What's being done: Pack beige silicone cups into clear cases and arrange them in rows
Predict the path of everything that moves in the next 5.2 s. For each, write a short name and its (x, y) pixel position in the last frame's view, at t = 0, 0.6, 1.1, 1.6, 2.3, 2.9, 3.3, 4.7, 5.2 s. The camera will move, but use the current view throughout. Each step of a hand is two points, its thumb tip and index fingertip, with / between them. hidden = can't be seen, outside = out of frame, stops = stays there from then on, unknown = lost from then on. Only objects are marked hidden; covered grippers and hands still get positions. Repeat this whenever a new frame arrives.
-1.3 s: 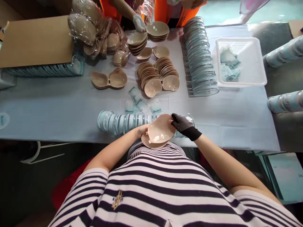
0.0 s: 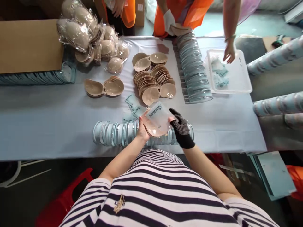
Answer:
beige silicone cup pair: (155, 125) (172, 134) (207, 144) (197, 145) (188, 139) (186, 140) (187, 140) hidden hidden
translucent printed sachet: (158, 115) (170, 139) (204, 144) hidden hidden hidden hidden hidden hidden
left hand: (141, 115)/(152, 113) (166, 130)/(165, 127) (188, 136)/(190, 136) (186, 137)/(185, 135) (183, 139)/(188, 134) (184, 141)/(189, 134) (184, 141)/(190, 135) (191, 136)/(191, 137) (142, 113)/(144, 108)
right hand: (170, 116)/(168, 112) (166, 143)/(171, 134) (207, 151)/(209, 147) (199, 152)/(203, 145) (185, 145)/(189, 142) (185, 145)/(186, 144) (186, 144)/(183, 143) (187, 139)/(191, 135) (175, 124)/(179, 117)

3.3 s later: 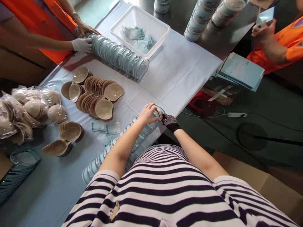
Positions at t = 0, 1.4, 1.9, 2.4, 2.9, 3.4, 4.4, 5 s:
beige silicone cup pair: hidden hidden hidden hidden hidden (81, 134) (116, 173) (102, 197)
small stack of beige cup pairs: (63, 140) (63, 140) (63, 140) (66, 137) (87, 138) (84, 139) stops
left hand: (157, 119)/(157, 110) (157, 111)/(159, 111) (111, 129)/(111, 124) (73, 132)/(64, 131) (86, 135)/(87, 132) (84, 140)/(89, 136) unknown
right hand: (162, 118)/(161, 118) (158, 115)/(159, 108) (136, 115)/(135, 107) (117, 124)/(116, 122) (122, 124)/(122, 123) (99, 137)/(92, 131) (112, 150)/(114, 151) (99, 187)/(105, 182)

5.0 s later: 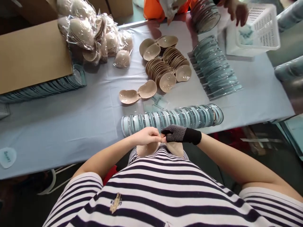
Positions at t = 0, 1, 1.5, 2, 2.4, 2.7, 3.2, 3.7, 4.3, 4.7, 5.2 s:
beige silicone cup pair: (160, 148) (159, 141) (159, 128) (158, 131) (154, 123) (153, 113) (173, 121) (226, 126) (204, 129) (206, 124) (204, 124)
translucent printed sachet: hidden hidden hidden hidden (163, 103) (170, 102) (173, 126) (220, 125) hidden hidden hidden
left hand: (164, 139)/(159, 142) (165, 130)/(165, 131) unknown
right hand: (162, 139)/(163, 139) (172, 126)/(170, 125) (146, 143)/(140, 141) (159, 121)/(157, 116) (164, 105)/(165, 98) (170, 98)/(166, 98) unknown

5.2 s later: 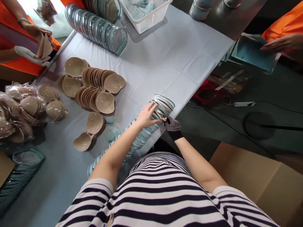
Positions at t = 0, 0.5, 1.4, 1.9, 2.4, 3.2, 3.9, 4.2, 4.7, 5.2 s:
beige silicone cup pair: hidden hidden hidden (89, 134) (93, 134) (105, 181) (109, 186) (111, 199) (107, 195) (99, 192)
left hand: (158, 121)/(156, 104) (161, 120)/(159, 113) (110, 133)/(113, 130) (94, 134)/(89, 128) (95, 132)/(96, 130) (95, 177)/(99, 180) (101, 185)/(107, 184) (104, 194)/(108, 193) (103, 191)/(109, 184) unknown
right hand: (163, 120)/(162, 120) (163, 118)/(162, 120) (141, 119)/(144, 119) (92, 124)/(91, 123) (94, 128)/(97, 128) (103, 168)/(103, 169) (102, 163)/(104, 162) (105, 188)/(112, 183) (103, 185)/(109, 178) (89, 187)/(84, 180)

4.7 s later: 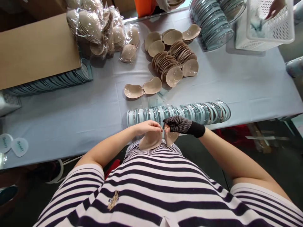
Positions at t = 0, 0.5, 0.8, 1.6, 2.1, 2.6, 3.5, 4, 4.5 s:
beige silicone cup pair: (159, 138) (152, 132) (150, 134) (145, 114) (167, 111) (176, 122) (178, 115) (178, 112) (191, 120)
translucent printed sachet: hidden hidden hidden (163, 85) (178, 113) (194, 124) (194, 126) (184, 122) (194, 126)
right hand: (167, 129)/(166, 129) (148, 123)/(143, 116) (155, 116)/(152, 115) (162, 88)/(161, 91) (181, 120)/(181, 114) (199, 133)/(200, 123) (210, 122)/(205, 127) (192, 123)/(194, 121) (193, 126)/(190, 124)

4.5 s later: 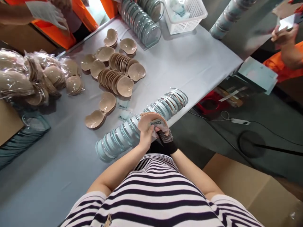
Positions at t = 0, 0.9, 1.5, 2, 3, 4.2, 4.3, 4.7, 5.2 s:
beige silicone cup pair: (152, 122) (168, 120) (165, 118) (165, 115) hidden hidden hidden hidden hidden
beige silicone cup pair: hidden hidden hidden hidden (99, 108) (98, 133) (102, 143) (126, 160) (139, 159)
left hand: (154, 126)/(151, 121) (161, 116)/(161, 115) (161, 118)/(165, 109) (165, 121)/(166, 115) (105, 117)/(105, 114) (92, 129)/(97, 131) (96, 136)/(101, 139) (119, 152)/(123, 156) (129, 158)/(130, 161)
right hand: (156, 127)/(155, 125) (171, 126)/(171, 121) (167, 120)/(168, 118) (167, 120)/(166, 119) (115, 107)/(110, 102) unknown

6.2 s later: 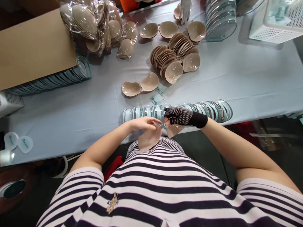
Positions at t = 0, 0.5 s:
beige silicone cup pair: (159, 134) (152, 135)
right hand: (167, 122)/(165, 124) (147, 127)/(141, 119)

